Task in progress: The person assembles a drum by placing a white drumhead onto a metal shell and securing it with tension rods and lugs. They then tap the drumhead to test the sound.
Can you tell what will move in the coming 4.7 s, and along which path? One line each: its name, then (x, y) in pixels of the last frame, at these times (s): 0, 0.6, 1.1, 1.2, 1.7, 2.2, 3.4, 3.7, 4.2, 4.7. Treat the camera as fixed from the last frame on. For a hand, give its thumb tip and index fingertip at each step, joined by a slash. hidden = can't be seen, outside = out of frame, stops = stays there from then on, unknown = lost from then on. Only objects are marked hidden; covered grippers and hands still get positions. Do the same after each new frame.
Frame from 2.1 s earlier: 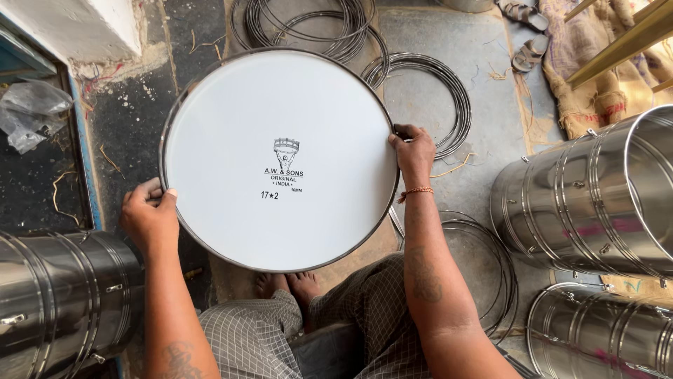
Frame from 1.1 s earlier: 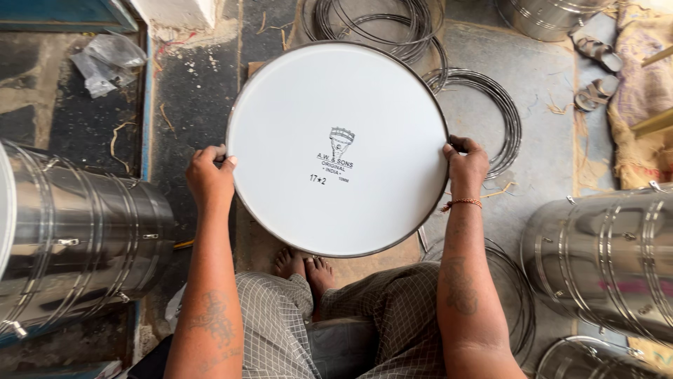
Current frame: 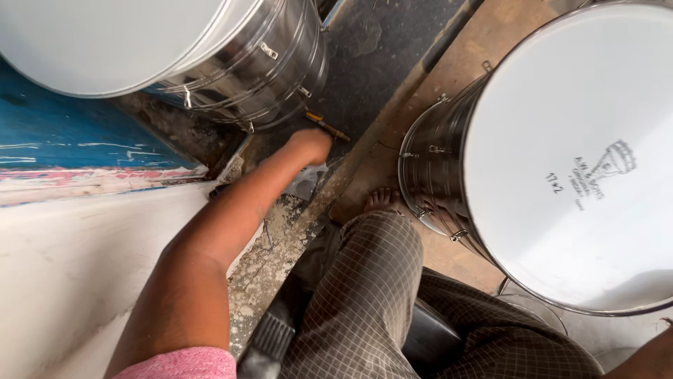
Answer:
small clear plastic bag: (306, 179) (288, 164) (287, 169) (286, 164) (292, 153) (307, 127) outside outside stops
bunch of silver tension rods: hidden hidden hidden hidden hidden (304, 122) (432, 246) (551, 219) (551, 154) (548, 170)
left hand: (316, 155)/(320, 152) (294, 175)/(295, 173) (302, 167)/(301, 166) (303, 166)/(300, 164) (301, 151)/(296, 155) (305, 119)/(311, 122) (466, 260)/(462, 262) (579, 199)/(583, 207) (567, 147)/(570, 142) (562, 176)/(560, 143)
right hand: (612, 227)/(638, 227) (499, 210)/(517, 202) (488, 203)/(506, 194) (485, 204)/(503, 195) (500, 216)/(521, 205) (542, 211)/(584, 191) outside outside (570, 209)/(570, 204) outside

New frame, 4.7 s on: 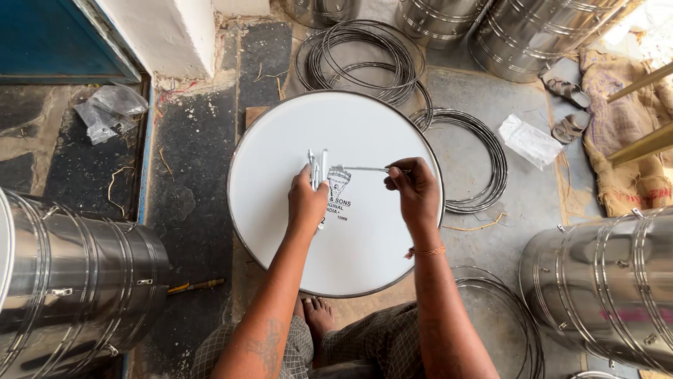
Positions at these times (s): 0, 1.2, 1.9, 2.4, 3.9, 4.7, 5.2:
silver hooked tension rod: (366, 168) (307, 156) (314, 158) (312, 158) (352, 141) (360, 149) (348, 143)
left hand: (324, 182)/(309, 166) (330, 158)/(320, 163) (331, 158)/(322, 165) (329, 158)/(322, 163) (364, 150)/(350, 150) (371, 156)/(359, 162) (361, 151)/(352, 156)
right hand: (391, 168)/(393, 169) (366, 194)/(352, 181) (362, 197)/(349, 179) (360, 198)/(346, 181) (356, 184)/(359, 175) (358, 194)/(366, 186) (355, 190)/(359, 183)

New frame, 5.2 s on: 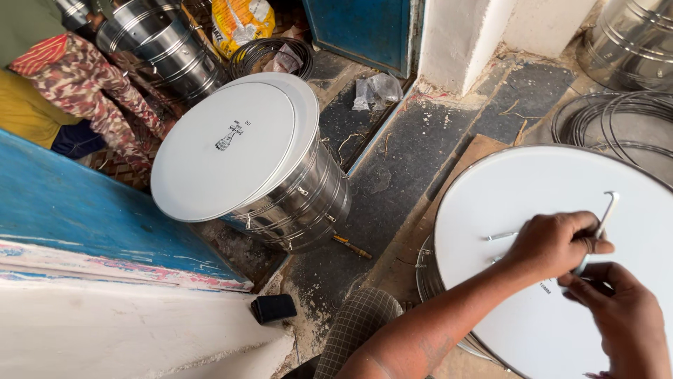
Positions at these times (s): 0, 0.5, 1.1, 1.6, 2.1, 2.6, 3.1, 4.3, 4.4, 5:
silver hooked tension rod: (596, 234) (573, 223) (551, 253) (584, 277) outside (654, 360) (647, 355) (616, 344) (615, 343) (623, 344)
left hand: (611, 249)/(593, 248) (581, 239)/(564, 237) (574, 266)/(561, 262) (583, 285)/(576, 280) (591, 289)/(590, 263) (617, 294)/(611, 271) (614, 297)/(609, 277) (667, 356)/(671, 347) (665, 356)/(668, 347) (666, 353)/(664, 346)
right hand: (566, 279)/(573, 277) (555, 274)/(563, 270) (540, 301)/(569, 295) (590, 276)/(594, 270) outside (659, 359)/outside (641, 355)/(660, 359) (585, 350)/(584, 353) (581, 348)/(582, 349) (588, 344)/(607, 342)

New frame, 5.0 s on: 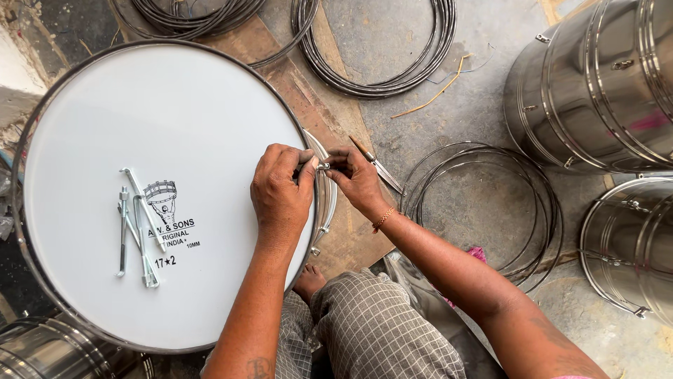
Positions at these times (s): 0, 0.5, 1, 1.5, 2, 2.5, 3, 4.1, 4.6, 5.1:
right hand: (328, 173)/(331, 153) (328, 176)/(329, 151) (328, 173)/(325, 145) (328, 175)/(327, 150) (331, 171)/(327, 153) (328, 176)/(324, 164) (330, 169)/(328, 159) (329, 169)/(327, 157) (332, 168)/(335, 151) (333, 159)/(331, 147)

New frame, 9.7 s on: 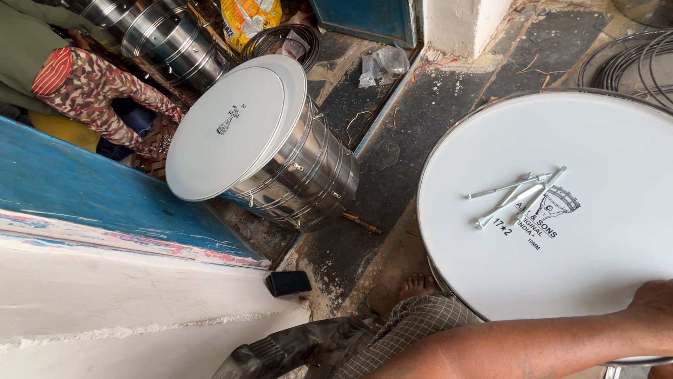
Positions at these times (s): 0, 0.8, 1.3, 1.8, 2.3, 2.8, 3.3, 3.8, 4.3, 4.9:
steel drum with white drumhead: (557, 219) (557, 219) (602, 234) (583, 242) (571, 233) (562, 218) (537, 220) stops
silver hooked tension rod: hidden hidden hidden hidden hidden hidden (525, 205) (540, 219) (551, 215) (510, 201)
left hand: outside outside (477, 146)/(475, 139) (450, 184)/(457, 179) (463, 180)/(467, 173) (449, 179)/(454, 173) (385, 232)/(378, 228) (514, 235)/(525, 226) (540, 222)/(537, 216) (521, 198)/(516, 199)
right hand: (633, 314)/(650, 304) (647, 323)/(672, 306) (651, 378)/(647, 364) (663, 378)/(668, 360) (671, 376)/outside outside outside (532, 261)/(545, 262) (624, 236)/(603, 228) (544, 258)/(532, 231)

